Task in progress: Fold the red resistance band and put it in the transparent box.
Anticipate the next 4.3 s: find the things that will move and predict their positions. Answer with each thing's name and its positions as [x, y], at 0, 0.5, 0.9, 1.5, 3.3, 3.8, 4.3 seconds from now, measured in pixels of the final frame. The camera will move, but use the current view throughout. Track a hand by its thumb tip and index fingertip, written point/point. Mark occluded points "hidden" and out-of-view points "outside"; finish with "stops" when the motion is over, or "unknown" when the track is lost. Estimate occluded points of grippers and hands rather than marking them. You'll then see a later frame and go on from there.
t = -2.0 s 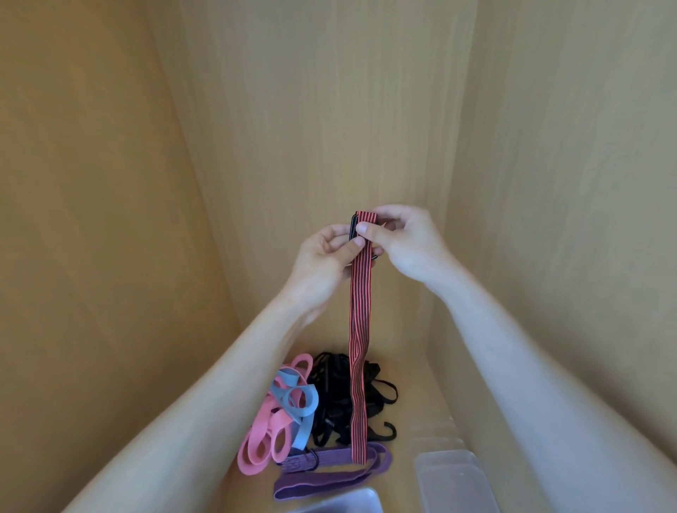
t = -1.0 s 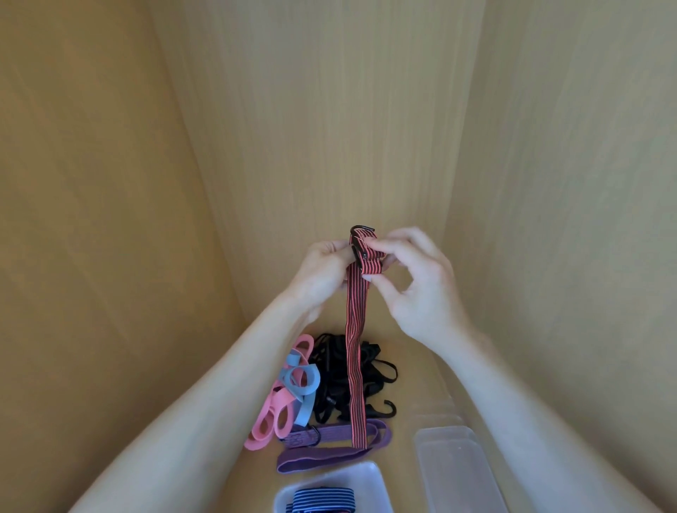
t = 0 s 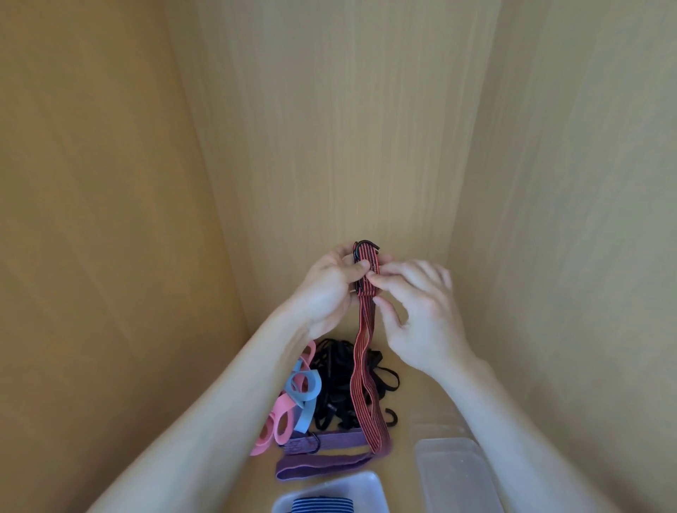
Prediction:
red striped resistance band: [365, 317] [371, 331] [361, 322] [359, 328] [348, 330] [347, 350] [342, 355]
left hand: [368, 265]/[374, 249] [386, 281]/[380, 259] [379, 274]/[390, 280] [363, 285]/[379, 290] [359, 299]/[367, 312] [353, 317]/[361, 319] [357, 316]/[362, 321]
right hand: [382, 297]/[375, 279] [385, 273]/[381, 258] [380, 263]/[381, 250] [373, 277]/[370, 262] [359, 283]/[354, 256] unknown

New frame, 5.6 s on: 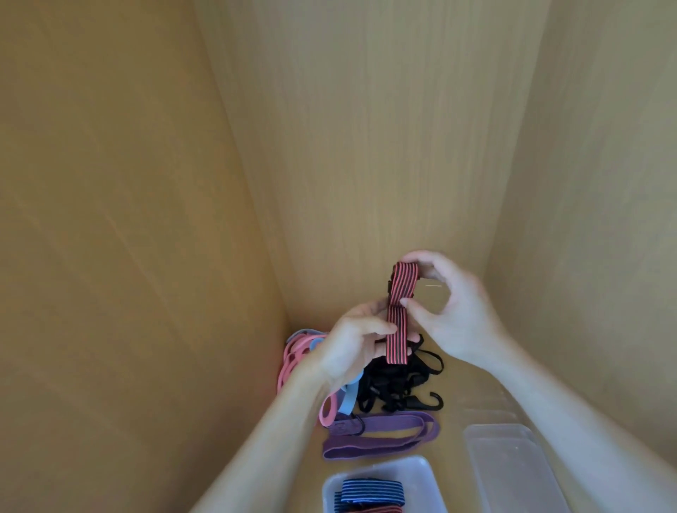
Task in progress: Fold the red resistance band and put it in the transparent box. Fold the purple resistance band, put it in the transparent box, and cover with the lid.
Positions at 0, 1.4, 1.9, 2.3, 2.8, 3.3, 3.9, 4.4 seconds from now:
red striped resistance band: [399, 309] [402, 381] [382, 467] outside outside outside outside outside
left hand: [396, 329]/[412, 307] [385, 411]/[392, 381] [347, 476]/[353, 460] outside/[343, 511] outside outside outside outside
right hand: [405, 302]/[402, 263] [409, 376]/[419, 351] [401, 472]/[399, 441] outside/[396, 491] outside/[389, 510] outside outside outside

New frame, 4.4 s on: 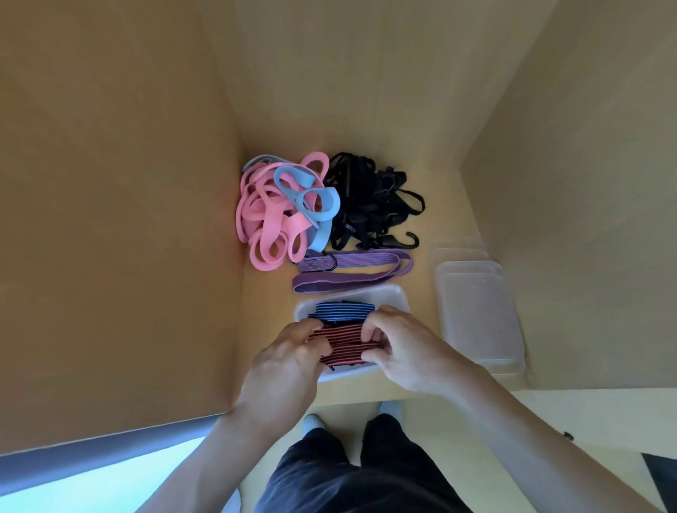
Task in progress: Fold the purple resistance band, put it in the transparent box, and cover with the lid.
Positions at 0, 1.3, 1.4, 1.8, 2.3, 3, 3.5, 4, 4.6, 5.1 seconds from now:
red striped resistance band: [346, 353] [362, 358] [362, 358] [362, 358] [362, 358] [362, 358] [362, 358] [362, 358] hidden hidden
purple striped resistance band: [352, 271] [341, 266] [349, 256] [379, 156] [401, 66] [485, 71] [451, 141] [459, 171] [524, 99] [499, 92]
left hand: [320, 390]/[329, 372] [279, 351]/[300, 340] [293, 328]/[314, 318] [334, 258]/[347, 240] [379, 155]/[393, 150] [470, 144]/[471, 152] [481, 156]/[479, 159] [498, 56]/[514, 45] [492, 150]/[506, 123] [485, 89]/[488, 58]
right hand: [361, 352]/[366, 343] [342, 263]/[351, 259] [350, 246]/[374, 242] [391, 128]/[385, 143] outside outside [512, 45]/[517, 64] [515, 186]/[533, 82] outside outside

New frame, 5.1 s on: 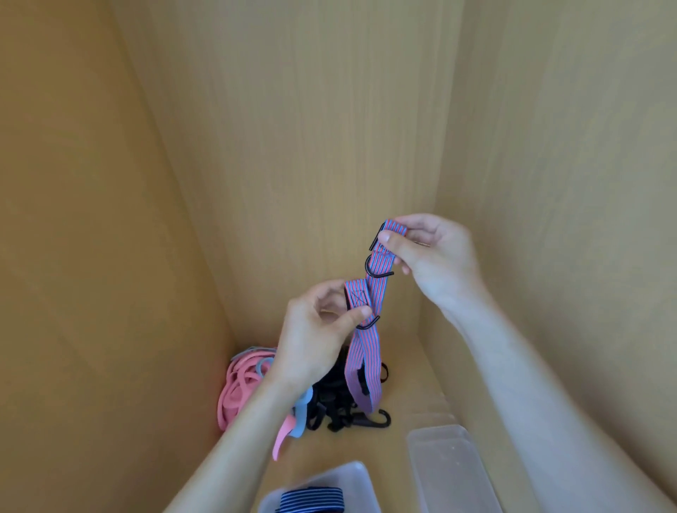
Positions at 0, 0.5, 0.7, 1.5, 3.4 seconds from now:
purple striped resistance band: [370, 312] [374, 319] [369, 325] [372, 324] [376, 356]
left hand: [365, 308]/[361, 294] [371, 248]/[368, 238] [375, 248]/[370, 232] [386, 286]/[384, 280] [378, 327]/[371, 274]
right hand: [381, 236]/[389, 227] [389, 230]/[371, 225] [393, 238]/[376, 232] [389, 228]/[387, 229] [389, 323]/[378, 308]

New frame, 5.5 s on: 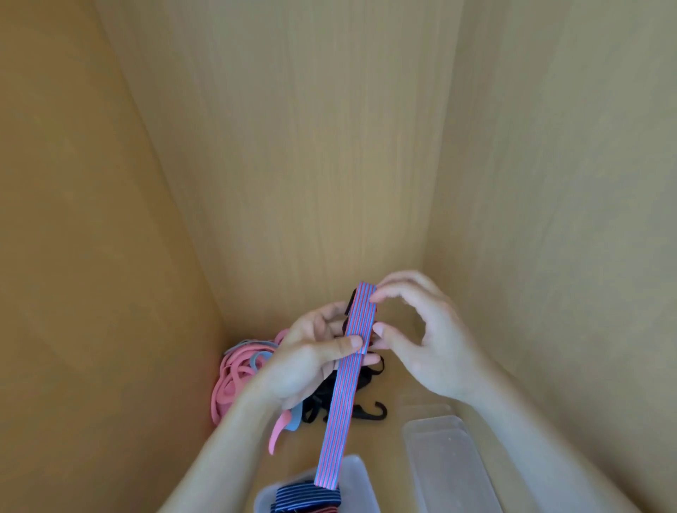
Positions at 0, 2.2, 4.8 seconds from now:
purple striped resistance band: [350, 365] [374, 345] [352, 451]
left hand: [364, 343]/[370, 310] [388, 370]/[367, 294] unknown
right hand: [373, 325]/[368, 300] [381, 322]/[381, 302] [361, 474]/[372, 452]

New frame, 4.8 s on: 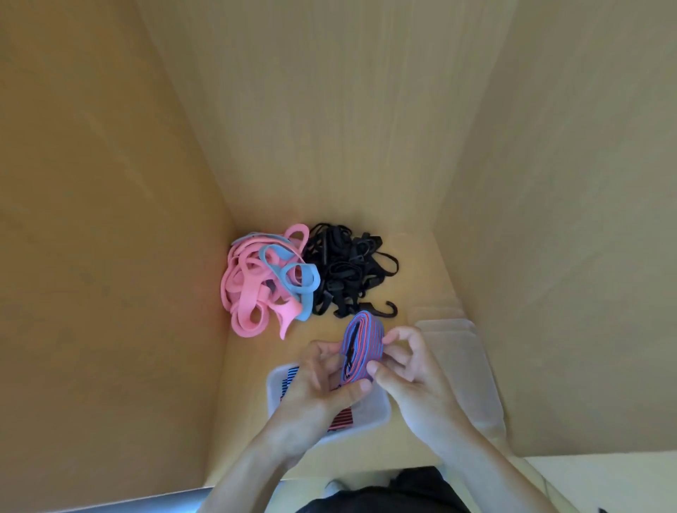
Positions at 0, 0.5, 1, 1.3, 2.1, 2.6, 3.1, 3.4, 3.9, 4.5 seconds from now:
purple striped resistance band: [362, 347] [383, 349] [377, 365] [365, 381] [345, 366] [347, 373] [349, 376] [351, 369] [367, 370] [367, 370]
transparent plastic box: [328, 400] [328, 400] [331, 394] [328, 394] [327, 391] [327, 388] [328, 391] [328, 385] [337, 381] [351, 378]
right hand: [369, 366]/[382, 349] [375, 369]/[380, 335] [374, 370]/[378, 345] [365, 383]/[368, 366] [355, 385]/[358, 372] [365, 396]/[343, 350] [361, 396]/[342, 350] [359, 385]/[340, 343] [403, 380]/[425, 374] [423, 382]/[444, 375]

